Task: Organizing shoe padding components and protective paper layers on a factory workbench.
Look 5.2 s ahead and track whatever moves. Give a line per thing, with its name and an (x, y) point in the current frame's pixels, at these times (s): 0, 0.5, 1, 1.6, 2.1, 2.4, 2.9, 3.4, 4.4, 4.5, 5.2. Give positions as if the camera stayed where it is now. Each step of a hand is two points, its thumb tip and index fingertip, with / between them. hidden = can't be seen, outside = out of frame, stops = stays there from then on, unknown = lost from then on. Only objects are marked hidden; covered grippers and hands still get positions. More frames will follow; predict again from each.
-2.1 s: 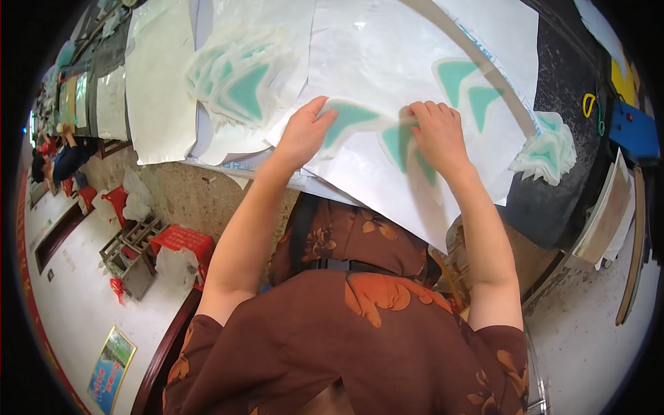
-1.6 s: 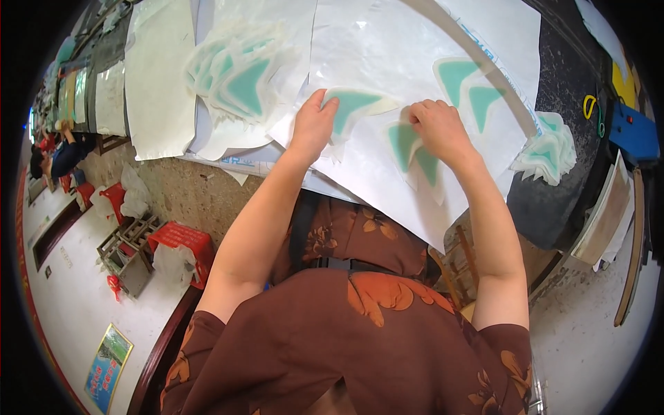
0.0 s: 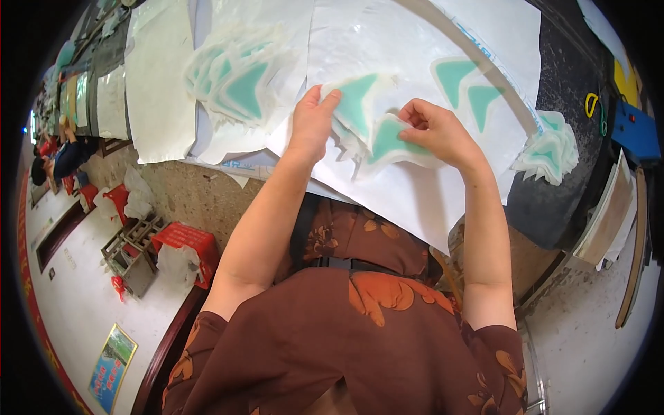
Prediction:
small stack of green and white shoe pads: (353, 99) (327, 86) (336, 137) (342, 102) (349, 93) (352, 92) (369, 123) (370, 125) (363, 122) (363, 122) (355, 132)
green V-shaped shoe pad: (392, 138) (403, 151) (375, 131) (343, 98) (349, 89) (352, 88) (369, 121) (369, 123) (363, 120) (363, 120) hidden
green V-shaped shoe pad: (452, 74) (452, 74) (452, 74) (452, 74) (452, 74) (452, 74) (449, 75) (455, 99) (443, 111) (441, 111) (381, 124)
left hand: (338, 91)/(341, 88) (313, 81)/(315, 76) (353, 105)/(356, 100) (330, 94)/(336, 88) (335, 90)/(340, 84) (338, 90)/(340, 81) (368, 119)/(364, 107) (369, 124)/(368, 112) (356, 116)/(359, 107) (356, 116)/(359, 107) (360, 109)/(365, 106)
right hand: (406, 135)/(407, 125) (414, 147)/(417, 139) (386, 117)/(389, 118) (405, 106)/(407, 111) (365, 138)/(363, 143) (365, 140)/(362, 144) (459, 68)/(451, 53) (464, 82)/(460, 75) (442, 93)/(443, 91) (440, 94)/(441, 91) (399, 111)/(399, 109)

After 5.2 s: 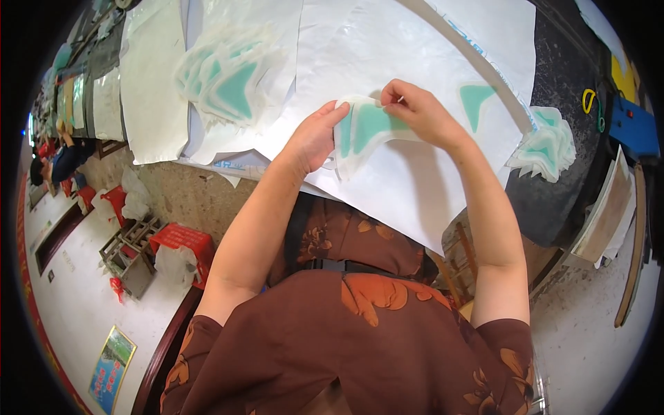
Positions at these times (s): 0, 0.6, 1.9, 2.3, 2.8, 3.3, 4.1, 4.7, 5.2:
small stack of green and white shoe pads: (345, 130) (352, 115) (358, 121) (344, 88) (353, 90) (344, 93) (259, 88) (265, 80) (292, 82)
green V-shaped shoe pad: (369, 121) (352, 113) hidden hidden hidden hidden hidden hidden hidden
green V-shaped shoe pad: (474, 99) (471, 98) (360, 116) (340, 87) (354, 91) (342, 94) (220, 92) (216, 83) hidden
left hand: (349, 106)/(355, 104) (348, 111)/(346, 101) (356, 111)/(365, 103) (335, 97)/(339, 84) (349, 103)/(346, 82) (338, 106)/(335, 85) (261, 101)/(254, 82) (231, 105)/(225, 86) (254, 119)/(259, 99)
right hand: (389, 108)/(389, 106) (483, 96)/(478, 80) (376, 109)/(380, 100) (396, 115)/(389, 114) (382, 120)/(374, 124) (386, 127)/(378, 127) (316, 142)/(317, 128) (264, 97)/(285, 83) (283, 94)/(297, 80)

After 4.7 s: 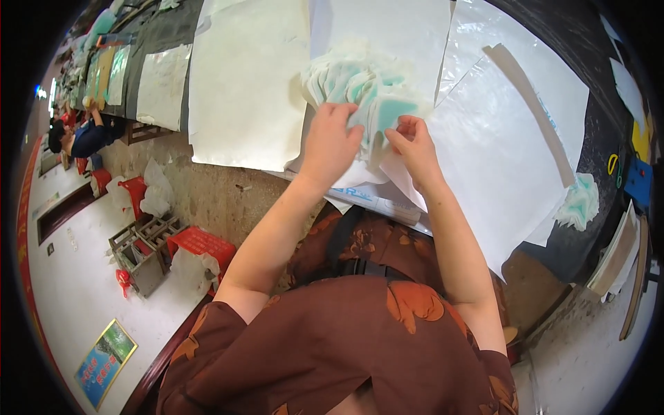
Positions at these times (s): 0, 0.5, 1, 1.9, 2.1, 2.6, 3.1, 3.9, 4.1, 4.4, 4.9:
small stack of green and white shoe pads: (391, 114) (416, 124) hidden hidden hidden hidden hidden hidden hidden hidden hidden
large pile of green and white shoe pads: (351, 85) (351, 85) (363, 95) (362, 92) (363, 94) (363, 94) (364, 101) stops
cream-white protective paper sheets: (249, 85) (249, 85) (249, 85) (249, 85) (249, 85) (249, 85) (257, 76) (245, 56) (211, 46) (204, 40) (447, 83)
left hand: (356, 129)/(350, 107) (391, 153)/(395, 134) (315, 60)/(323, 73) (318, 52)/(325, 72) (308, 70)/(311, 71) (300, 116)/(291, 87) (222, 140)/(223, 145) (199, 113)/(201, 111) (165, 116)/(173, 111) (162, 118)/(182, 101) (308, 138)/(305, 115)
right hand: (388, 130)/(399, 120) (413, 135)/(415, 121) (398, 122)/(427, 99) (380, 123)/(407, 105) (379, 128)/(404, 111) (391, 139)/(408, 116) (414, 150)/(417, 139) (409, 191)/(420, 162) (410, 205)/(423, 173) (382, 171)/(394, 131) (487, 164)/(484, 139)

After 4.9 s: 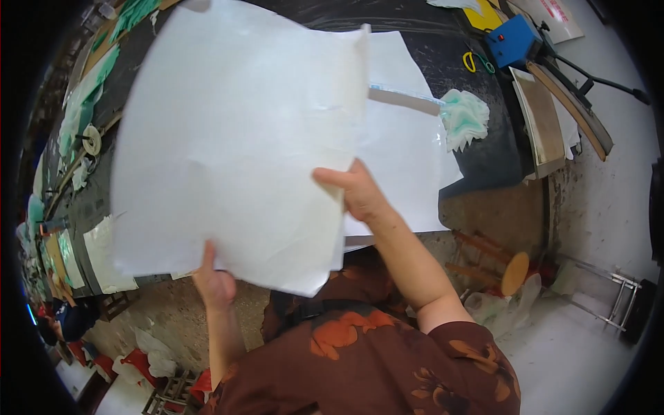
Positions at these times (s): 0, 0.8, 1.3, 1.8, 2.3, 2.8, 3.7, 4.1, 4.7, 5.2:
cream-white protective paper sheets: (244, 150) (366, 146) (359, 130) (357, 130) (348, 126) stops
left hand: (208, 243)/(201, 229) (326, 240)/(321, 247) (311, 223)/(287, 213) (307, 224)/(282, 215) (219, 238)/(219, 236) (196, 194)/(212, 194) (191, 180)/(215, 181) (204, 184)/(226, 179) (215, 192)/(224, 187) (180, 205)/(169, 199)
right hand: (317, 173)/(310, 157) (420, 156)/(424, 143) (415, 116)/(433, 103) (415, 115)/(416, 108) (389, 140)/(387, 130) (261, 197)/(272, 170) (252, 203)/(273, 169) (251, 186)/(268, 169) (242, 187)/(258, 171) (241, 189)/(254, 178)

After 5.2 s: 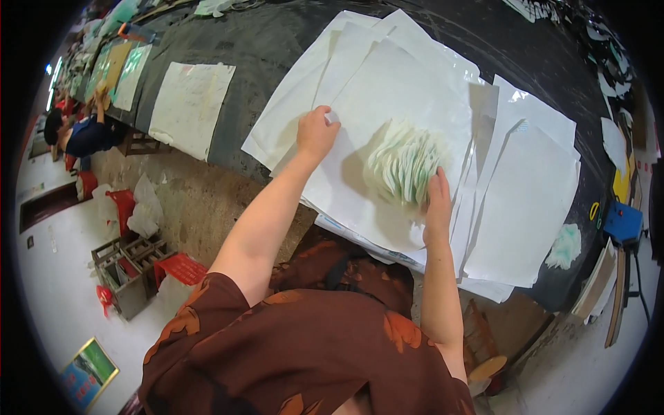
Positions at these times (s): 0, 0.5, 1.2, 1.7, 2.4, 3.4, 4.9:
large pile of green and white shoe pads: (406, 164) (408, 164) (306, 116) (219, 91) stops
cream-white protective paper sheets: (527, 202) (527, 202) (527, 202) (527, 202) (527, 202) (527, 202) (507, 212)
single glossy white paper sheet: (399, 140) (390, 146) (292, 109) (230, 87) (226, 79) stops
stack of white protective paper sheets: (322, 93) (322, 93) (322, 93) (322, 93) (385, 139) (390, 143) (372, 145)
left hand: (335, 122)/(324, 106) (343, 123)/(332, 124) (237, 91)/(233, 94) (176, 80)/(171, 75) (294, 83)/(287, 78) (310, 146)/(318, 147) (306, 136)/(291, 113)
right hand: (433, 177)/(436, 170) (434, 183)/(444, 177) (321, 147)/(346, 127) (304, 199)/(307, 170) (424, 238)/(454, 235) (480, 243)/(482, 215) (519, 267)/(519, 263)

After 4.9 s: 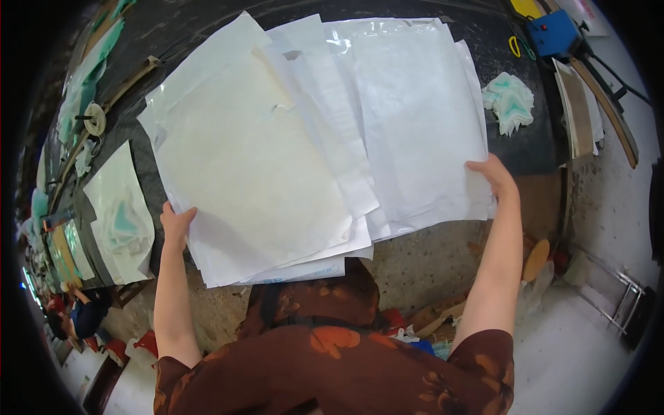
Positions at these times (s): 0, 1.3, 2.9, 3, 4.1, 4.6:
cream-white protective paper sheets: (417, 119) (329, 27) (282, 168) (284, 170) (507, 302) (550, 276)
stack of white protective paper sheets: (259, 166) (240, 177) (284, 185) (286, 186) (500, 279) (546, 257)
bundle of glossy white paper sheets: (415, 124) (345, 37) (300, 169) (301, 170) (494, 286) (538, 265)
left hand: (193, 210)/(174, 201) (191, 202)/(191, 196) (226, 207)/(232, 190) (228, 209)/(234, 191) (462, 286)/(468, 280) (525, 257)/(524, 253)
right hand: (470, 160)/(471, 155) (477, 112)/(468, 106) (378, 226)/(385, 207) (379, 228)/(386, 209) (462, 322)/(468, 312) (500, 301)/(504, 293)

